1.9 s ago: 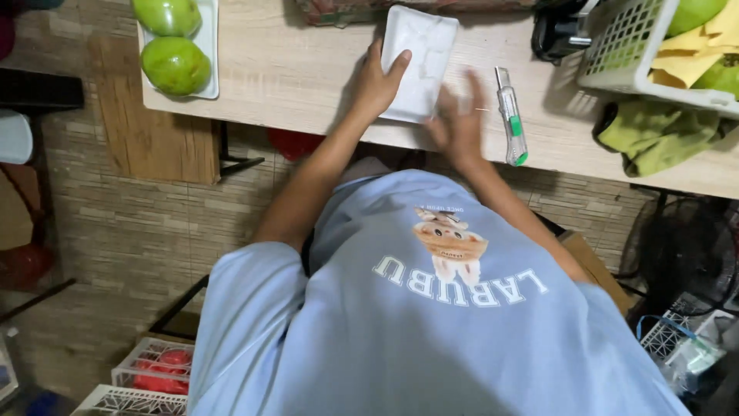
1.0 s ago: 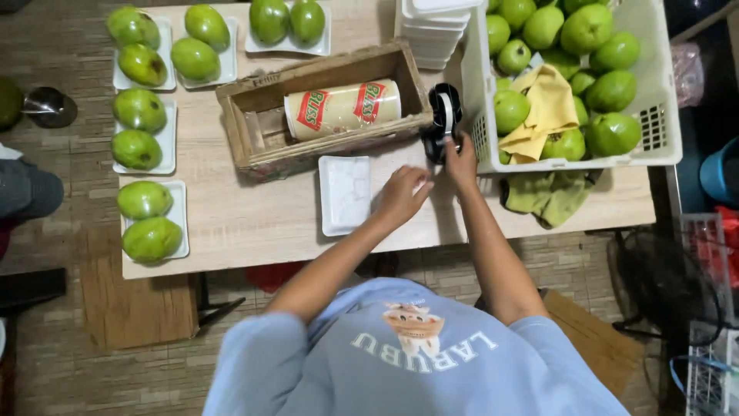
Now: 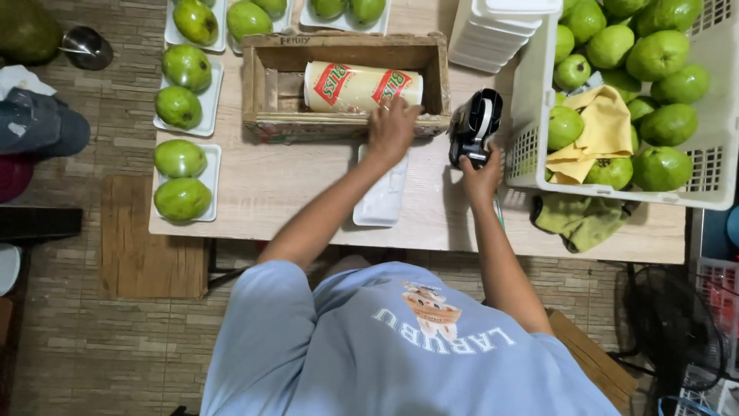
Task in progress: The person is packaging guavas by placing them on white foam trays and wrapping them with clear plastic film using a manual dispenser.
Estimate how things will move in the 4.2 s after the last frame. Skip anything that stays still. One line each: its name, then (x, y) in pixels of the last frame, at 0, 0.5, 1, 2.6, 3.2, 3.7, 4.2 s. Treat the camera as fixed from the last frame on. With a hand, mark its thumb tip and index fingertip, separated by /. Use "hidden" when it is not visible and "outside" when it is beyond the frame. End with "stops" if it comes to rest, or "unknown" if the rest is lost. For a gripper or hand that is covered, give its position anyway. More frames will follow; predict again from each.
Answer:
black tape dispenser: (476, 128) (472, 125) (472, 126) (456, 156) stops
wooden film dispenser box: (345, 88) (290, 136) stops
strip of clear tape: hidden hidden hidden (459, 205) (386, 190) (392, 186) (386, 186)
left hand: (415, 123)/(414, 112) (464, 162)/(463, 150) (462, 159)/(462, 150) (471, 164)/(468, 169) unknown
right hand: (464, 156)/(494, 140) (473, 146)/(470, 149) (472, 140)/(472, 145) (454, 234)/(451, 240) (395, 224)/(391, 223) (386, 225)/(384, 228) (381, 224)/(377, 228)

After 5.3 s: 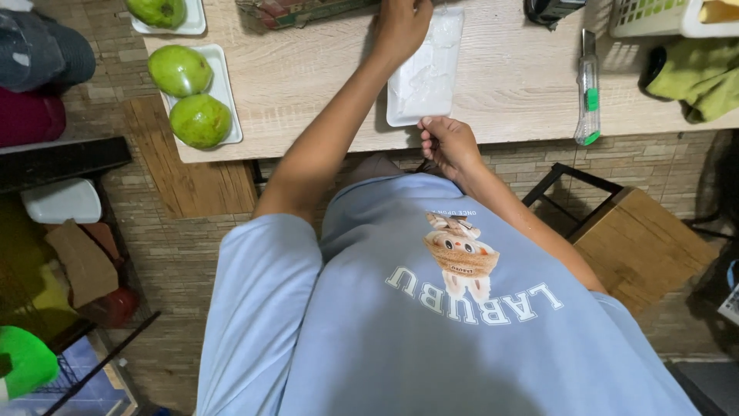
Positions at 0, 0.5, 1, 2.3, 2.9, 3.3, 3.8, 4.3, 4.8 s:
black tape dispenser: (552, 9) (552, 9) (552, 9) (552, 9) outside outside outside stops
strip of clear tape: hidden hidden hidden hidden hidden (569, 30) (551, 64) (544, 63) (470, 69)
right hand: (424, 119)/(420, 124) (429, 120)/(426, 130) (424, 130)/(426, 135) outside outside (564, 51)/(554, 63) (538, 106)/(532, 113) (532, 98)/(526, 110) (463, 113)/(457, 109)

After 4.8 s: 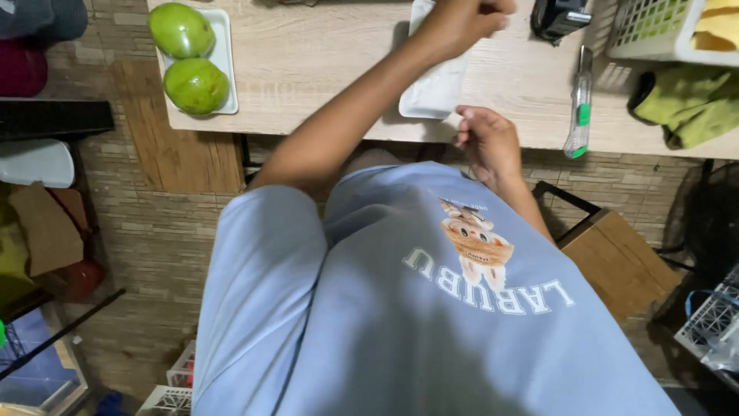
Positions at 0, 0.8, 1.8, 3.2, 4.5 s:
black tape dispenser: (559, 16) (559, 16) (559, 16) (559, 16) outside
strip of clear tape: (476, 72) (426, 59) (421, 58) hidden hidden
left hand: (505, 19)/(509, 12) (443, 6)/(437, 1) (437, 1)/outside (478, 38)/(478, 29) (570, 35)/(546, 32)
right hand: (465, 114)/(459, 109) (415, 105)/(430, 112) (408, 120)/(426, 125) (600, 8)/outside (558, 121)/(547, 125)

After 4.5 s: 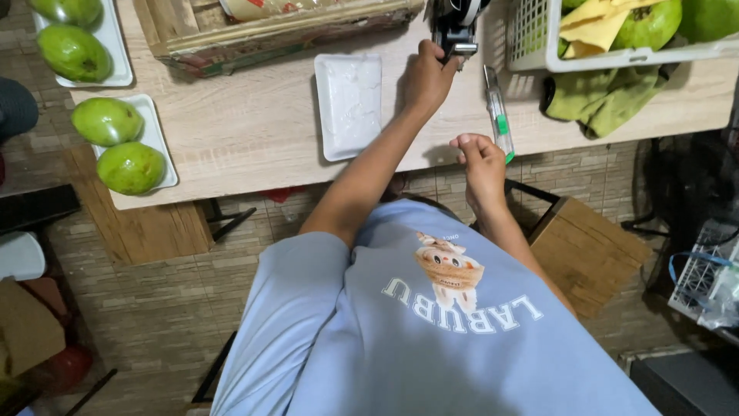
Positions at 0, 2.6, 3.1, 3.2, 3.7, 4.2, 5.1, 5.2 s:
black tape dispenser: (457, 21) (447, 59) (447, 59) (447, 59) (447, 59) (447, 59) (451, 43) (454, 35)
strip of clear tape: (462, 98) (376, 105) hidden hidden hidden hidden hidden hidden
right hand: (463, 136)/(455, 141) (365, 156)/(380, 154) (361, 134)/(379, 82) (358, 160)/(376, 111) (486, 76)/(483, 63) (374, 118)/(374, 113) (471, 36)/(465, 37) (474, 36)/(468, 38)

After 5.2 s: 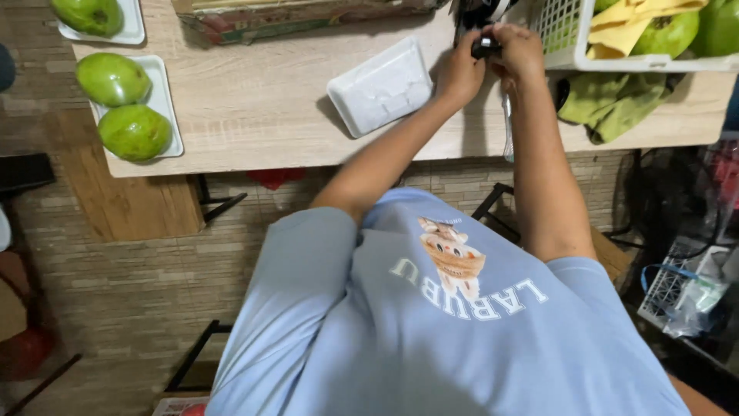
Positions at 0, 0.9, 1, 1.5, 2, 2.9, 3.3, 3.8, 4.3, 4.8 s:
strip of clear tape: hidden (486, 99) (484, 97) (481, 92) (452, 89) (377, 97) (380, 103) (378, 98) (371, 82) hidden
left hand: (478, 59)/(482, 32) (492, 45)/(498, 59) (495, 47)/(484, 68) (472, 46)/(485, 57) (464, 34)/(463, 32) (355, 52)/(358, 62) (363, 63)/(367, 61) (357, 58)/(360, 65) (356, 45)/(349, 65) (354, 44)/(352, 58)
right hand: (496, 26)/(491, 27) (479, 139)/(473, 145) (479, 137)/(472, 144) (474, 131)/(469, 139) (454, 131)/(450, 139) (399, 137)/(397, 151) (401, 145)/(400, 160) (395, 138)/(397, 155) (384, 114)/(383, 127) (383, 108)/(382, 120)

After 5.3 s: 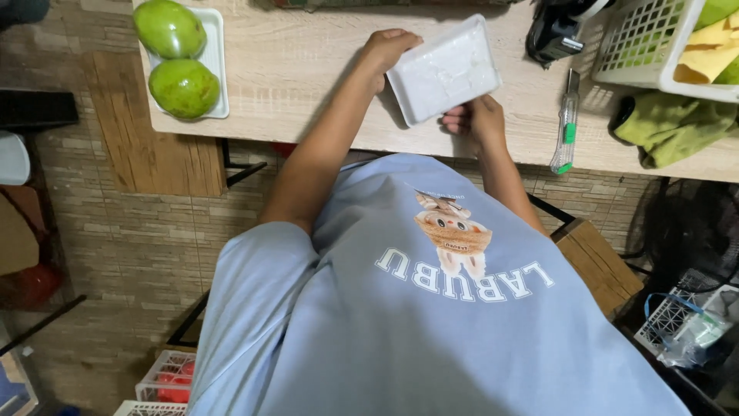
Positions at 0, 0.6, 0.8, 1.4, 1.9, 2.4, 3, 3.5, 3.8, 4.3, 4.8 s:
white foam tray with two film-wrapped guavas: (445, 70) (470, 78) (485, 76) (405, 59) (375, 81) (343, 78) (337, 73) (358, 65) (356, 69) (365, 93) (379, 94)
left hand: (421, 41)/(419, 45) (452, 117)/(464, 72) (455, 135)/(476, 93) (360, 123)/(367, 48) (333, 153)/(335, 52) (321, 141)/(311, 32) (331, 126)/(311, 33) (320, 86)/(337, 41) (327, 64)/(343, 43) (340, 85)/(343, 63) (311, 36)/(335, 36)
right hand: (468, 93)/(458, 100) (507, 87)/(472, 63) (525, 68)/(485, 23) (531, 44)/outside (471, 123)/(438, 26) (437, 127)/(477, 23) (352, 127)/(343, 45) (455, 41)/(448, 16) (413, 61)/(432, 26) (418, 90)/(425, 63) (450, 95)/(421, 74)

